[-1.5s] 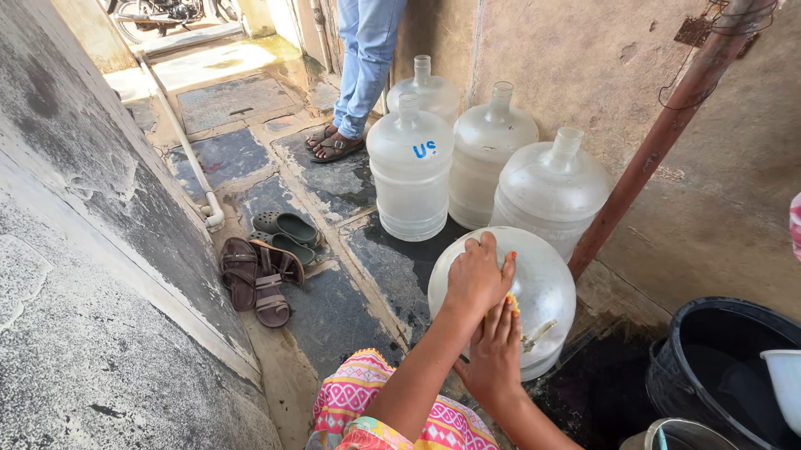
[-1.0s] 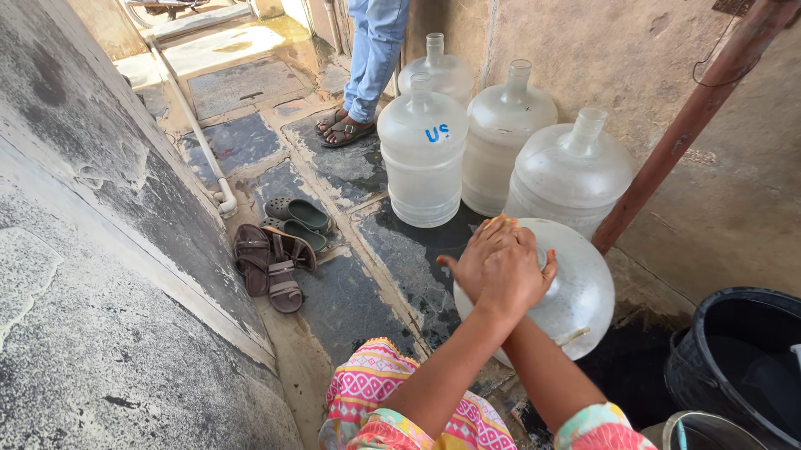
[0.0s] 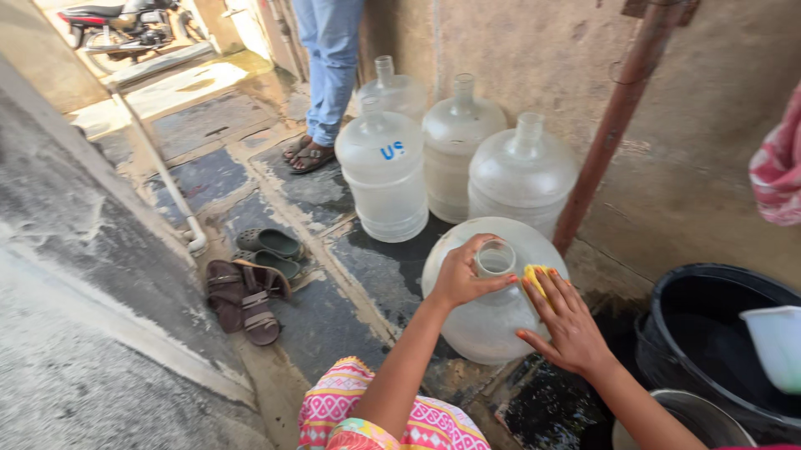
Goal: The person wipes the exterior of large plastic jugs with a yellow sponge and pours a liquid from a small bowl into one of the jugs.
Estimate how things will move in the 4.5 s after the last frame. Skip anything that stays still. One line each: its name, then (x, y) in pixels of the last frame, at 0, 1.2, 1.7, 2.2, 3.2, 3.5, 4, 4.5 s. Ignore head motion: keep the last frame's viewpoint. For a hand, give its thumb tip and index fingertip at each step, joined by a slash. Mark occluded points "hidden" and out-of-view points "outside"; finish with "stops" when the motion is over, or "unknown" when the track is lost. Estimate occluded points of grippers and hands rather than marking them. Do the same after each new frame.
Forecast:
large clear plastic jug with a torn label: (493, 290) (514, 291) (516, 293) (516, 293) (499, 288) (489, 286) stops
yellow sponge: (536, 278) (544, 292) (553, 287) (549, 293) (566, 275) (542, 275) (554, 270) (558, 290)
left hand: (513, 279)/(499, 242) (533, 295)/(522, 247) (536, 299)/(525, 247) (535, 300)/(525, 249) (512, 277)/(495, 240) (500, 276)/(482, 240) stops
right hand: (520, 330)/(528, 280) (515, 324)/(546, 269) (560, 306)/(557, 257) (546, 306)/(548, 262) (566, 295)/(571, 265) (534, 309)/(543, 263) (532, 301)/(554, 262) (559, 278)/(560, 268)

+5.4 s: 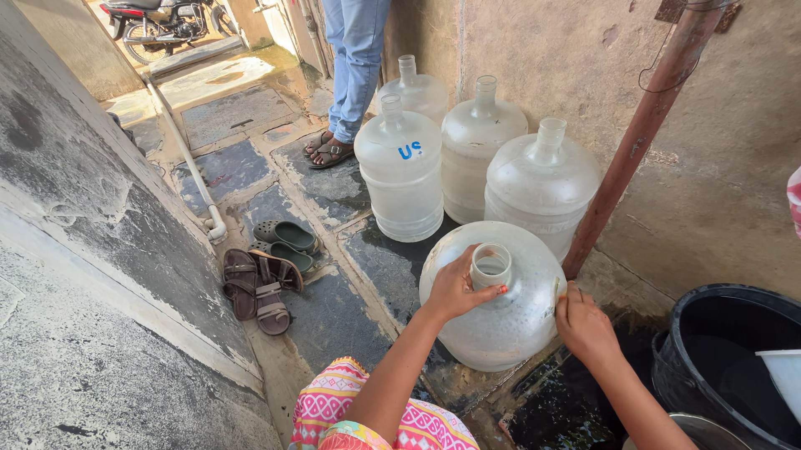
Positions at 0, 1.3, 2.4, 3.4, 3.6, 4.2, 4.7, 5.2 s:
yellow sponge: (559, 295) (565, 296) (569, 300) (569, 299) (568, 296) (557, 277) (518, 246) (533, 260)
left hand: (504, 292)/(492, 252) (516, 301)/(500, 256) (525, 300)/(503, 255) (525, 302)/(501, 256) (522, 301)/(498, 257) (516, 293)/(490, 253) (521, 305)/(506, 263) (512, 278)/(486, 237)
right hand: (563, 298)/(572, 284) (569, 306)/(575, 293) (577, 307)/(577, 306) (576, 305)/(575, 303) (575, 302)/(573, 287) (551, 307)/(557, 278) (537, 280)/(532, 245) (498, 312)/(520, 266)

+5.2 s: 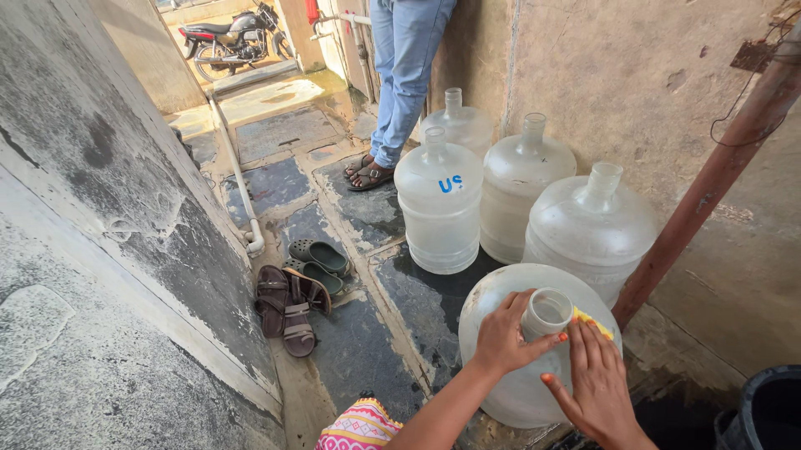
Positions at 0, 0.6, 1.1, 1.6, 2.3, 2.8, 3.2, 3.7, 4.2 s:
large clear plastic jug with a torn label: (539, 345) (538, 347) (549, 339) (575, 343) (554, 352) (541, 350) (537, 345) (536, 336) (535, 325)
yellow sponge: (593, 325) (619, 418) outside stops
white plastic mug: outside outside outside outside outside (773, 372) (699, 317) (639, 253) (597, 238)
left hand: (563, 337)/(535, 287) (574, 330)/(542, 284) (584, 337)/(553, 289) (609, 356)/(580, 297) (590, 338)/(552, 289) (567, 329)/(530, 282) (563, 329)/(528, 284) (570, 316)/(539, 272) (573, 308)/(538, 266)
right hand: (545, 373)/(572, 322) (642, 433)/(616, 408) outside outside outside (747, 341)/(773, 334) (675, 314)/(693, 302) (636, 306)/(635, 289) (632, 287)/(621, 278)

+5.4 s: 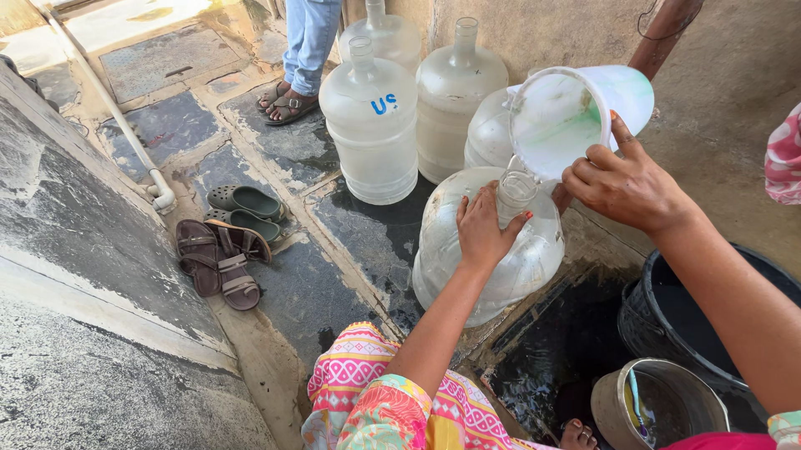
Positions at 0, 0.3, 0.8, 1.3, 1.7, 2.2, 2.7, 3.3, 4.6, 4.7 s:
large clear plastic jug with a torn label: (488, 245) (489, 243) (493, 248) (505, 257) (497, 258) (499, 268) (530, 272) (544, 277) (514, 275) (512, 280)
white plastic mug: (576, 117) (581, 115) (662, 189) (713, 290) (747, 305) (769, 315) stops
left hand: (530, 216)/(493, 183) (530, 214)/(489, 181) (529, 224)/(496, 190) (538, 235)/(507, 209) (516, 227)/(488, 203) (511, 237)/(493, 212) (532, 264)/(527, 220) (541, 273)/(536, 216) (469, 225)/(457, 175) (467, 221)/(454, 175)
right hand: (585, 178)/(575, 170) (587, 173)/(581, 170) (657, 235)/(650, 229) (689, 291)/(683, 285) (677, 319)/(700, 301) (605, 318)/(608, 301) (608, 273)/(596, 281) (621, 273)/(590, 278) (610, 272)/(581, 279) (603, 278)/(580, 286)

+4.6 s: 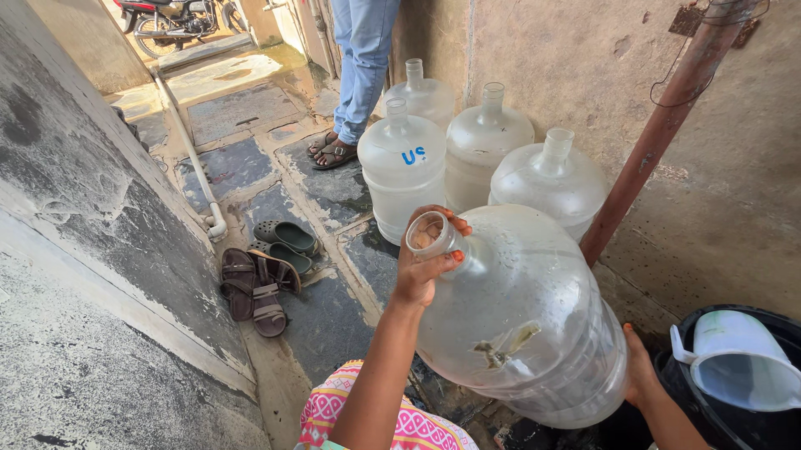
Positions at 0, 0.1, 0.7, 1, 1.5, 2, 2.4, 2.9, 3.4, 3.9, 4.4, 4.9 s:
large clear plastic jug with a torn label: (517, 318) (515, 322) (510, 319) (522, 314) (540, 230) (555, 329) (601, 263) (591, 330) (595, 262) (569, 280) (565, 311) (564, 316)
left hand: (456, 260)/(448, 215) (455, 256)/(446, 214) (426, 227)/(399, 207) (407, 232)/(397, 229) (387, 259)/(407, 269) (391, 266)/(393, 284) (389, 219)/(396, 227) (418, 263)/(418, 288) (391, 244)/(401, 265) (385, 252)/(392, 266) (391, 265)/(393, 280) (393, 267)/(394, 287)
right hand: (628, 325)/(599, 331) (621, 330)/(599, 338) (617, 320)/(604, 332) (635, 302)/(623, 312) (639, 234)/(701, 184) (677, 309)/(689, 327) (800, 297)/(762, 282) (719, 303)/(740, 333) (750, 287)/(760, 261) (714, 295)/(714, 277) (693, 299)/(702, 304) (688, 298)/(701, 311)

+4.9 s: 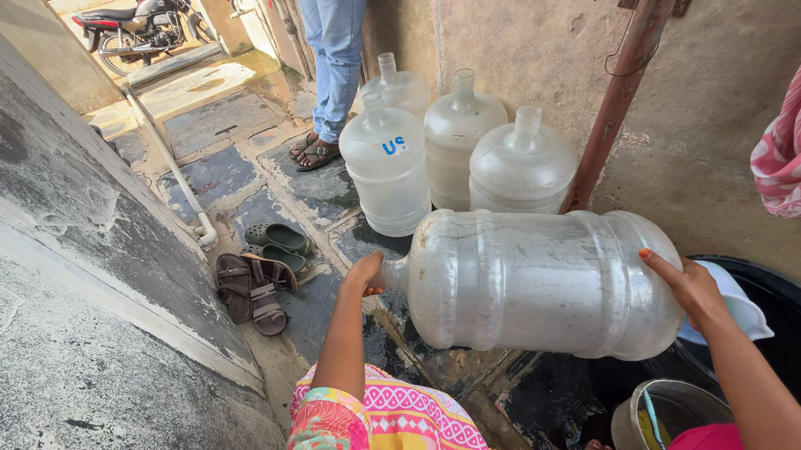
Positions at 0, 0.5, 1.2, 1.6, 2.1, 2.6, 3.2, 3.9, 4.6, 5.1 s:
large clear plastic jug with a torn label: (539, 283) (560, 228) (534, 260) (535, 270) (546, 253) (546, 269) (542, 284) (543, 276) (543, 268) (563, 231)
left hand: (379, 253)/(382, 272) (366, 220)/(372, 221) (373, 239)/(377, 250) (374, 242)/(378, 255) (376, 246)/(385, 265) (381, 251)/(388, 276) (380, 248)/(385, 274) (382, 240)/(388, 269) (380, 245)/(384, 278) (370, 226)/(380, 234)
right hand: (645, 254)/(661, 267) (747, 239)/(712, 227) (659, 249)/(661, 247) (646, 259)/(657, 259) (704, 254)/(694, 229) (687, 246)/(679, 244) (662, 246)/(666, 263) (674, 246)/(656, 252) (677, 248)/(671, 239) (771, 236)/(696, 214)

